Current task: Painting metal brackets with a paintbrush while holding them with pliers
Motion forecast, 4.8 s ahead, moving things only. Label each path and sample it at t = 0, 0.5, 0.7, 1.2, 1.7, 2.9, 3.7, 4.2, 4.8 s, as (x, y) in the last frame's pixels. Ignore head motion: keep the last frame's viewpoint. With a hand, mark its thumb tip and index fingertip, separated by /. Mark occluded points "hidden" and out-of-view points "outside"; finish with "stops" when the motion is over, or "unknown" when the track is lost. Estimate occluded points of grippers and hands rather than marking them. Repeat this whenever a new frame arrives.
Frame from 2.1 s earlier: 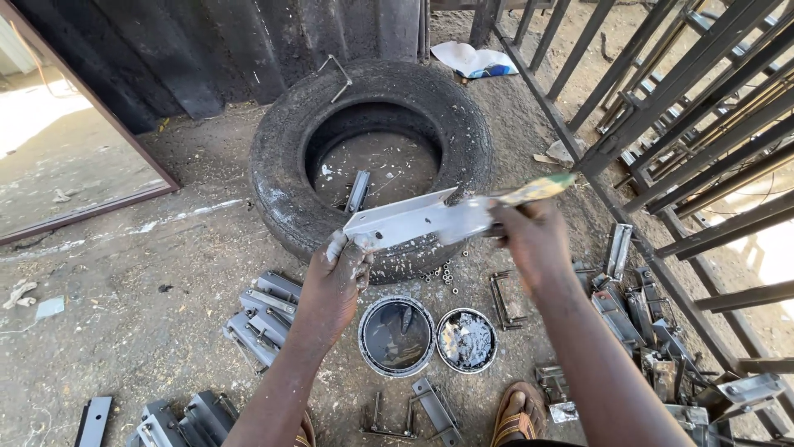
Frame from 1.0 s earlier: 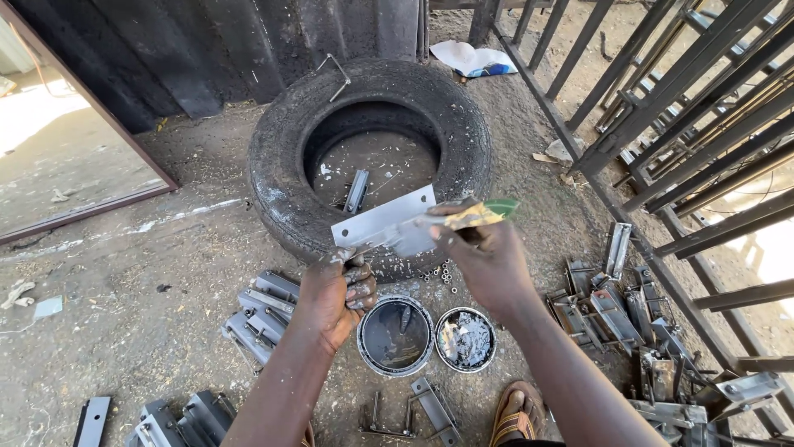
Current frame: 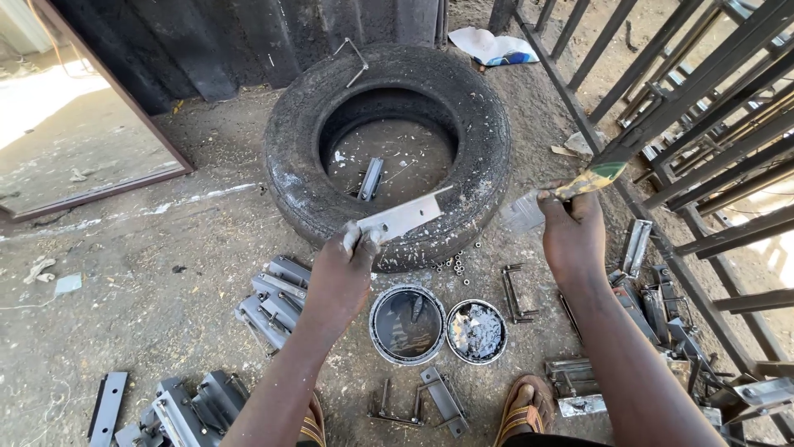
paintbrush with green-tipped handle: (561, 195) (492, 208) (510, 207) (502, 252) (423, 379) (393, 397) (396, 392) (406, 372) (539, 254)
grey angle bracket with holes: (399, 219) (440, 239) (436, 239) (390, 242) (337, 272) (291, 247) (312, 235) (329, 233) (401, 261)
dark metal U-bolt clamp: (401, 410) (401, 410) (401, 410) (401, 410) (401, 410) hidden hidden (382, 387) (483, 251)
left hand: (370, 242)/(376, 246) (375, 267)/(389, 248) (373, 265)/(384, 243) (345, 262)/(344, 259) (310, 263)/(306, 274) (265, 248)/(277, 257) (284, 233)/(287, 243) (283, 243)/(281, 221) (336, 264)/(348, 237)
right hand: (550, 195)/(547, 191) (490, 208)/(481, 200) (503, 211)/(499, 208) (497, 268)/(503, 265) (429, 392)/(438, 395) (397, 405)/(396, 398) (408, 399)/(401, 393) (384, 387)/(391, 395) (505, 244)/(498, 245)

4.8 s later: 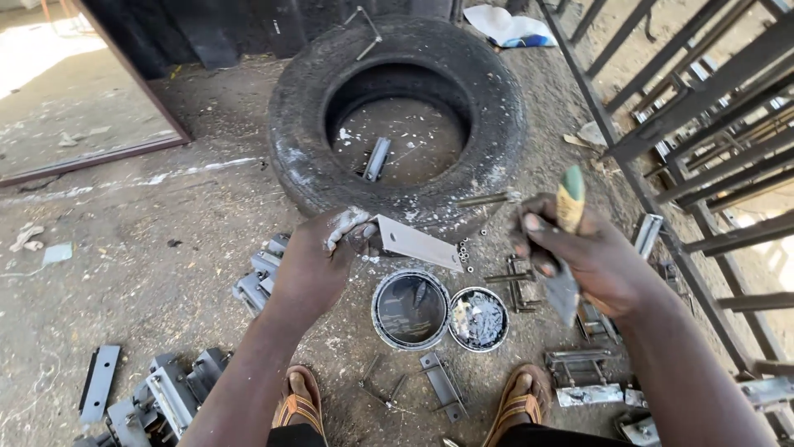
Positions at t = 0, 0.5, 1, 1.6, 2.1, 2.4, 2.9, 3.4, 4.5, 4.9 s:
paintbrush with green-tipped handle: (566, 242) (544, 243) (534, 242) (531, 244) (522, 246) (511, 237) (496, 251) (470, 268) (476, 250) (473, 251)
grey angle bracket with holes: (418, 243) (447, 260) (440, 261) (440, 260) (433, 261) (428, 262) (419, 269) (422, 265) (449, 276) (445, 276)
dark metal U-bolt clamp: (506, 236) (500, 242) (487, 242) (482, 247) (475, 252) (472, 243) (441, 240) (402, 243) (445, 275) (442, 276)
left hand: (350, 243)/(363, 215) (395, 242)/(406, 233) (397, 239)/(405, 232) (393, 232)/(397, 233) (395, 231)/(396, 240) (396, 238)/(401, 256) (373, 236)/(383, 249) (382, 237)/(389, 258) (457, 346)/(428, 248) (438, 339)/(418, 262)
right hand: (530, 230)/(522, 231) (504, 225)/(494, 230) (493, 227)/(482, 234) (491, 229)/(482, 242) (484, 234)/(471, 246) (481, 227)/(477, 239) (459, 264)/(453, 248) (439, 277)/(451, 263) (453, 270)/(466, 275) (451, 274)/(469, 283)

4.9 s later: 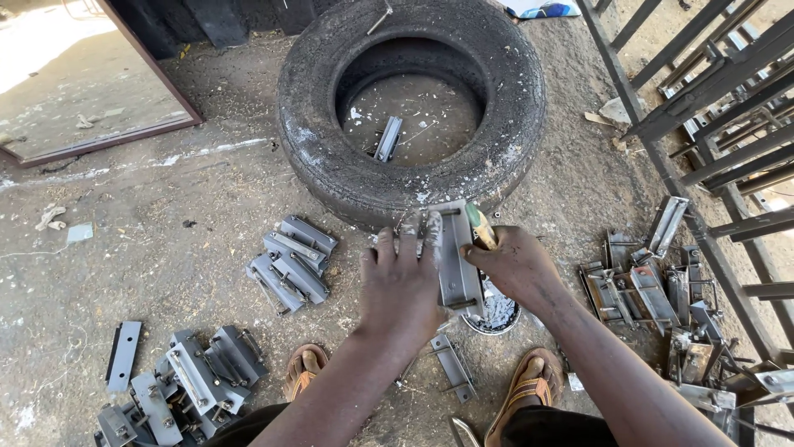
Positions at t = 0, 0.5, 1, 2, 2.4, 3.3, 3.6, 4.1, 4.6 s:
paintbrush with green-tipped handle: (485, 233) (503, 228) (510, 234) (495, 232) (516, 229) (428, 284) (418, 281) (430, 283) (437, 285)
grey angle bracket with holes: (455, 258) (460, 230) (464, 227) (416, 223) (402, 232) (346, 217) (342, 217) (359, 224) (366, 229)
dark metal U-bolt clamp: (452, 258) (457, 230) (493, 202) (460, 225) (438, 239) (369, 221) (363, 219) (385, 232) (391, 237)
left hand: (447, 322)/(428, 244) (444, 287)/(424, 281) (417, 280)/(431, 265) (366, 224)/(360, 218) (356, 232)/(353, 229) (299, 214)/(307, 205) (297, 220)/(304, 202) (313, 232)/(321, 217) (318, 233)/(327, 224)
right hand: (462, 256)/(480, 266) (470, 231)/(480, 243) (472, 222)/(488, 227) (466, 231)/(474, 226) (493, 229)/(490, 234) (421, 296)/(424, 282) (407, 293)/(418, 284) (426, 297)/(439, 294) (423, 291)/(431, 296)

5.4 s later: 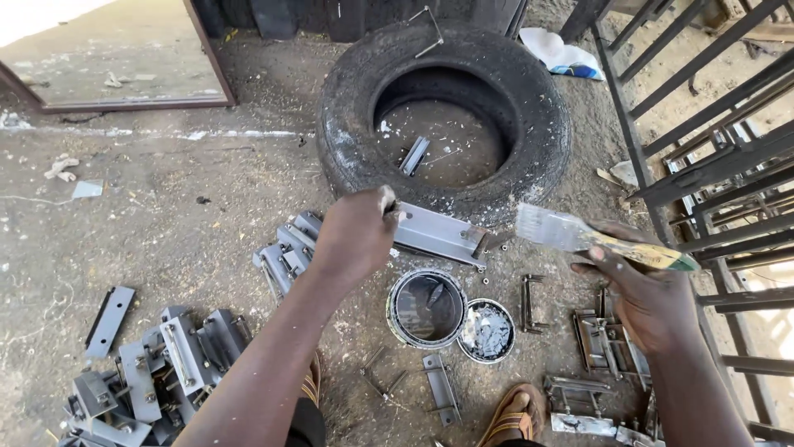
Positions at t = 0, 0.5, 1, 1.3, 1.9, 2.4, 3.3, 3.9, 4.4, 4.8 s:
paintbrush with green-tipped handle: (600, 242) (581, 231) (541, 260) (530, 262) (546, 262) (558, 254) (588, 240) (591, 220) (557, 246) (556, 260)
grey angle bracket with holes: (439, 235) (460, 256) (452, 267) (456, 266) (459, 264) (466, 249) (476, 239) (436, 227) (445, 215) (436, 226)
dark metal U-bolt clamp: (483, 242) (499, 276) (484, 287) (488, 289) (491, 286) (501, 268) (514, 250) (442, 274) (477, 261) (441, 286)
left hand: (394, 217)/(389, 200) (419, 237)/(421, 231) (417, 247)/(421, 245) (423, 243)/(427, 238) (413, 244)/(423, 241) (427, 235)/(428, 227) (442, 231)/(431, 228) (411, 204)/(418, 194) (407, 187)/(410, 180) (414, 173)/(420, 172)
right hand: (594, 256)/(597, 229) (581, 244)/(584, 225) (540, 271)/(534, 257) (534, 276)/(525, 263) (553, 277)/(545, 274) (565, 264)/(547, 253) (593, 250)/(582, 240) (592, 229)/(595, 212) (566, 237)/(556, 239) (566, 261)/(561, 249)

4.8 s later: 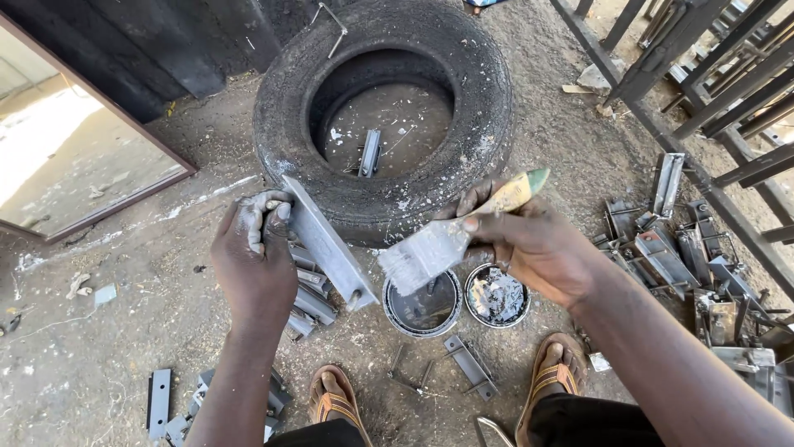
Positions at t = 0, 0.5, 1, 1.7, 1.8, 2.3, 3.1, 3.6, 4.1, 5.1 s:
paintbrush with green-tipped handle: (466, 228) (439, 247) (435, 259) (439, 288) (429, 273) (477, 221) (519, 181) (437, 382) (426, 392) (409, 303)
grey angle bracket with holes: (328, 242) (326, 250) (327, 263) (329, 269) (343, 277) (383, 299) (389, 292) (315, 286) (246, 280) (300, 239)
dark metal U-bolt clamp: (354, 299) (339, 312) (327, 331) (307, 320) (318, 340) (359, 366) (393, 345) (335, 297) (323, 276) (292, 226)
dark metal U-bolt clamp: (409, 374) (409, 374) (409, 374) (409, 374) (409, 374) (409, 374) (409, 374) (409, 374) (404, 373) (356, 280)
left hand: (280, 202)/(287, 199) (277, 201)/(292, 209) (288, 209)/(301, 204) (299, 211)/(307, 201) (318, 216)/(327, 206) (361, 231)/(380, 229) (364, 259)/(348, 251) (305, 282)/(304, 292) (264, 285)/(255, 305) (274, 227)/(278, 238)
right hand: (474, 226)/(471, 214) (453, 246)/(446, 227) (446, 263)/(441, 245) (456, 279)/(446, 266) (450, 275)/(440, 263) (490, 235)/(482, 217) (516, 184)/(516, 178) (436, 391)/(439, 383) (416, 388)/(407, 377) (392, 287)/(381, 295)

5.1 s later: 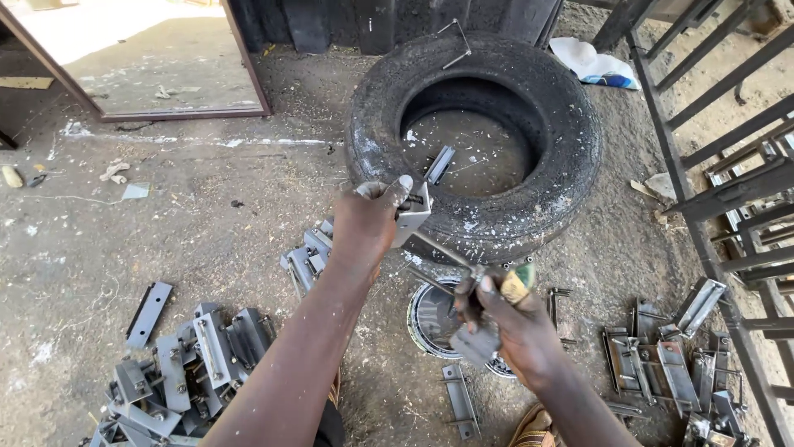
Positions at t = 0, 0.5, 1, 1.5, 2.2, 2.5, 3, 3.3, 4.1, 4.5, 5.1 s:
paintbrush with green-tipped handle: (496, 310) (484, 306) (487, 300) (489, 299) (498, 294) (496, 293) (502, 291) (498, 294) (501, 291) (515, 280) (543, 285)
grey angle bracket with holes: (412, 214) (431, 198) (422, 202) (434, 203) (430, 203) (431, 202) (431, 203) (428, 203) (473, 184) (481, 186) (450, 208)
dark metal U-bolt clamp: (411, 200) (427, 182) (410, 183) (421, 185) (416, 184) (415, 185) (414, 187) (411, 187) (469, 179) (474, 181) (424, 214)
dark metal U-bolt clamp: (453, 271) (468, 254) (474, 249) (473, 244) (474, 242) (466, 242) (475, 241) (471, 242) (487, 241) (503, 241) (534, 246)
left hand: (395, 194)/(393, 205) (421, 166)/(403, 203) (404, 156)/(413, 176) (418, 156)/(423, 181) (409, 161)/(416, 181) (413, 155)/(419, 176) (404, 164)/(410, 181) (403, 161)/(412, 178) (450, 181)/(441, 190) (471, 188)/(466, 205) (423, 170)/(425, 185)
right hand: (485, 290)/(470, 293) (480, 277)/(466, 276) (471, 271)/(458, 268) (472, 265)/(457, 268) (482, 263)/(466, 268) (480, 265)/(464, 267) (486, 262)/(470, 265) (477, 261)/(462, 265) (497, 261)/(482, 257) (518, 250)/(502, 247) (531, 246)/(506, 258)

